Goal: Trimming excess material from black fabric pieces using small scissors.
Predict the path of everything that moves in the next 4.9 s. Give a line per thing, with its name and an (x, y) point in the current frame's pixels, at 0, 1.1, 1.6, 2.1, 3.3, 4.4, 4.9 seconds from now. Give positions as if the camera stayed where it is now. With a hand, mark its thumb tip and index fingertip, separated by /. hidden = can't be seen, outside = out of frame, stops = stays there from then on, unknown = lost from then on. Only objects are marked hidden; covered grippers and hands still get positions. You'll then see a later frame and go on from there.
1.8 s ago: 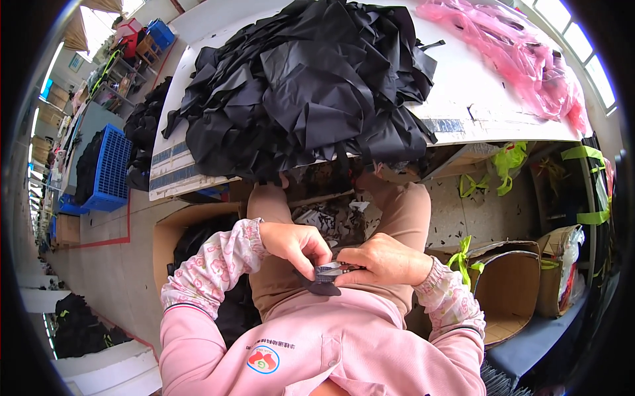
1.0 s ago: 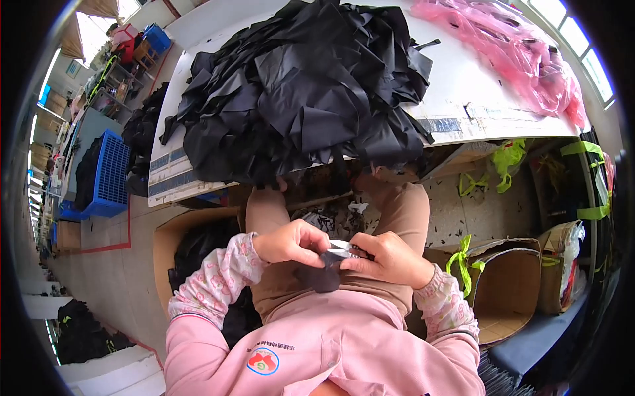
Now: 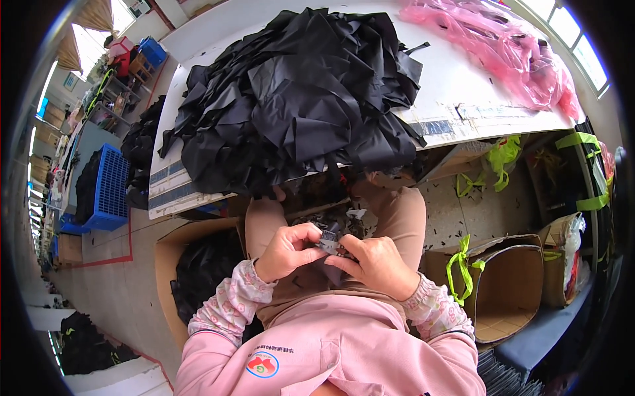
small metal scissors: (336, 248) (325, 178) (396, 241) (358, 215) (390, 247) (348, 235) (350, 227)
black fabric piece: hidden (288, 147) (324, 206) (314, 231) (343, 240) (333, 252) (338, 255)
left hand: (324, 255)/(327, 248) (274, 195)/(299, 197) (307, 201)/(315, 190) (319, 253)/(312, 220) (333, 247)/(327, 238) (318, 237)/(321, 228) (323, 253)/(326, 245)
right hand: (333, 263)/(350, 253) (319, 190)/(324, 179) (381, 238)/(380, 223) (349, 227)/(340, 211) (362, 242)/(370, 215) (336, 243)/(342, 235) (337, 239)/(343, 232)

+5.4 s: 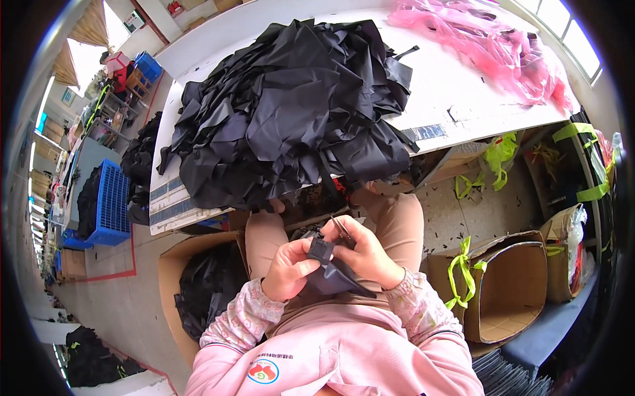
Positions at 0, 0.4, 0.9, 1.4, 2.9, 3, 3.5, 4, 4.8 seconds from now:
small metal scissors: (343, 233) (353, 224) (336, 249) (324, 254) (337, 261) (337, 261) (342, 269) (333, 284) (337, 257)
black fabric piece: (328, 269) (336, 261) (311, 244) (314, 233) (327, 257) (326, 257) (327, 284) (324, 298) (319, 252)
left hand: (317, 268)/(324, 257) (328, 269)/(327, 262) (307, 247)/(306, 240) (313, 253)/(311, 247) (319, 275)/(324, 268) (319, 275)/(325, 269) (309, 283)/(313, 279) (308, 293)/(309, 291) (313, 254)/(318, 249)
right hand: (331, 251)/(326, 232) (326, 250)/(337, 232) (330, 258)/(329, 257) (315, 266)/(326, 264) (334, 278)/(354, 265) (333, 278)/(352, 264) (342, 287)/(355, 275) (336, 299)/(346, 281) (334, 274)/(350, 258)

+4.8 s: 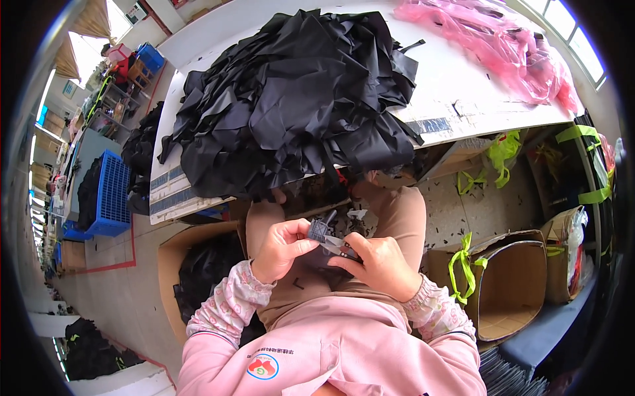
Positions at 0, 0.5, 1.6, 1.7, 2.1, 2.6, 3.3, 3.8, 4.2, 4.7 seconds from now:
small metal scissors: (338, 247) (336, 248) (356, 224) (355, 224) (347, 239) (358, 217) (377, 259) (363, 237) (364, 232) (412, 216)
black fabric piece: hidden hidden (293, 115) (293, 115) (294, 116) (316, 202) (314, 225) (339, 221) (318, 226) (358, 209)
black fabric piece: hidden hidden hidden hidden hidden (300, 86) (300, 86) (300, 86) (300, 86) (315, 147)
left hand: (315, 244)/(319, 239) (320, 251)/(324, 245) (247, 304)/(243, 297) (255, 287)/(251, 283) (276, 138)/(272, 144) (333, 270)/(340, 257) (304, 226)/(305, 201) (330, 259)/(334, 240) (321, 232)/(328, 210) (323, 177)/(319, 162)
right hand: (335, 265)/(352, 249) (330, 264)/(349, 251) (351, 237)/(365, 227) (349, 236)/(363, 227) (339, 247)/(348, 238) (340, 229)/(338, 214) (370, 265)/(368, 255) (343, 235)/(341, 228) (347, 240)/(342, 238) (395, 216)/(395, 215)

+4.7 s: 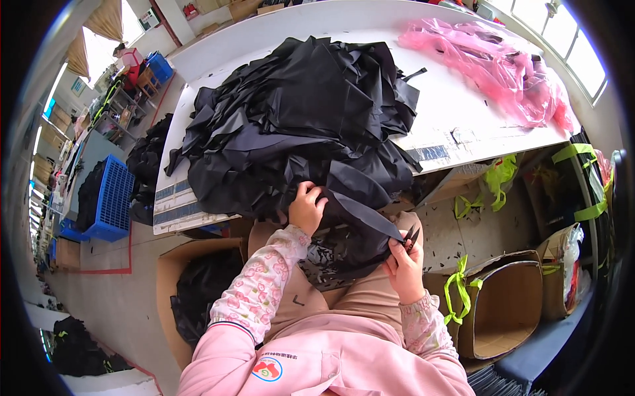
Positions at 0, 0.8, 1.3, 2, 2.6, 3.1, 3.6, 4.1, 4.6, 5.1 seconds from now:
small metal scissors: (410, 240) (399, 246) (386, 230) (414, 224) (359, 256) (357, 252) (360, 245) (363, 235) (347, 249) (332, 262)
black fabric piece: (359, 233) (358, 244) (342, 242) (340, 241) (348, 244) (330, 265) (338, 268) (337, 269) (325, 246) (329, 244)
black fabric piece: (322, 173) (309, 81) (327, 95) stops
left hand: (326, 201)/(323, 187) (269, 120)/(264, 108) (322, 259)/(326, 252) (312, 248)/(308, 236) (325, 260)/(329, 248) (319, 254)/(325, 254) (330, 267)/(333, 251) (333, 271)/(335, 258) (318, 259)/(319, 255) (321, 262)/(321, 255)
right hand: (394, 240)/(394, 239) (387, 245)/(385, 242) (369, 236)/(367, 233) (399, 223)/(400, 212) (340, 257)/(347, 250) (341, 260)/(346, 255) (342, 255)/(350, 254) (341, 253)/(343, 245) (345, 260)/(344, 258) (324, 273)/(337, 273)

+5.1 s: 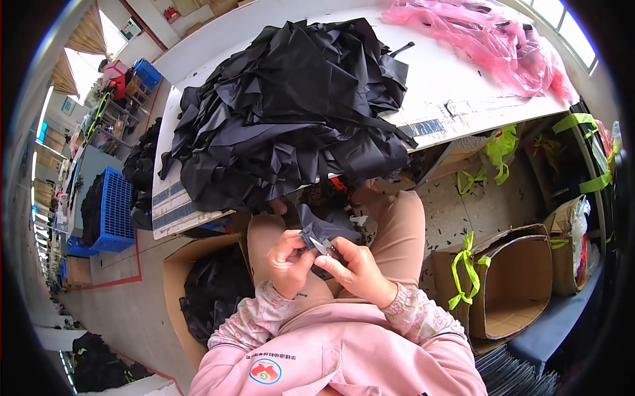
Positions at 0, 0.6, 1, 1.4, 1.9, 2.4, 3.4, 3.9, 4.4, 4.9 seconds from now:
small metal scissors: (326, 249) (332, 249) (332, 249) (342, 246) (339, 260) (343, 263) (336, 283) stops
black fabric piece: (322, 231) (323, 234) (323, 234) (321, 245) (332, 266) (334, 271) (330, 293) stops
left hand: (315, 251)/(315, 243) (318, 253)/(317, 247) (322, 257)/(321, 250) (321, 260)/(324, 252) (319, 273)/(324, 266) (319, 278)/(323, 273) (306, 294)/(311, 294) (306, 294)/(312, 294) (310, 298)/(311, 296) (314, 299)/(321, 297)
right hand: (319, 262)/(333, 260) (322, 260)/(339, 259) (323, 261)/(340, 260) (337, 256)/(350, 262) (337, 276)/(356, 264) (340, 275)/(356, 270) (340, 300)/(351, 282) (341, 298)/(351, 282) (340, 297)/(350, 281) (341, 294)/(355, 280)

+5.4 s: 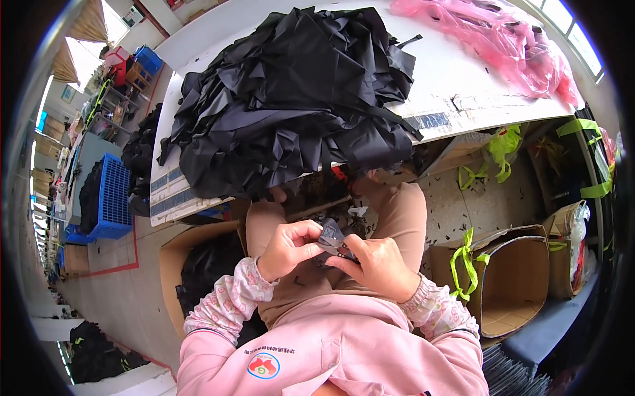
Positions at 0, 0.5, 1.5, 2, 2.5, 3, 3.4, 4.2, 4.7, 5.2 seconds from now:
small metal scissors: (337, 249) (339, 248) (341, 221) (348, 235) (343, 164) (281, 86) (432, 90) (402, 243) (388, 255) (314, 162)
black fabric piece: hidden hidden (267, 128) (278, 126) (287, 134) (263, 118) (309, 66) (328, 184) (326, 193) (313, 185)
left hand: (323, 249)/(330, 241) (325, 252)/(330, 245) (249, 214)/(248, 196) (256, 132)/(246, 132) (264, 174)/(259, 166) (271, 180)/(265, 165) (270, 157)/(266, 146) (264, 153)/(273, 151) (272, 165)/(263, 163) (274, 166)/(268, 167)
right hand: (333, 264)/(352, 251) (335, 263)/(353, 254) (339, 236)/(350, 224) (348, 247)/(358, 239) (334, 169)/(341, 164) (284, 93)/(289, 89) (380, 98)/(386, 91) (382, 257)/(377, 249) (375, 273)/(374, 268) (311, 174)/(316, 148)

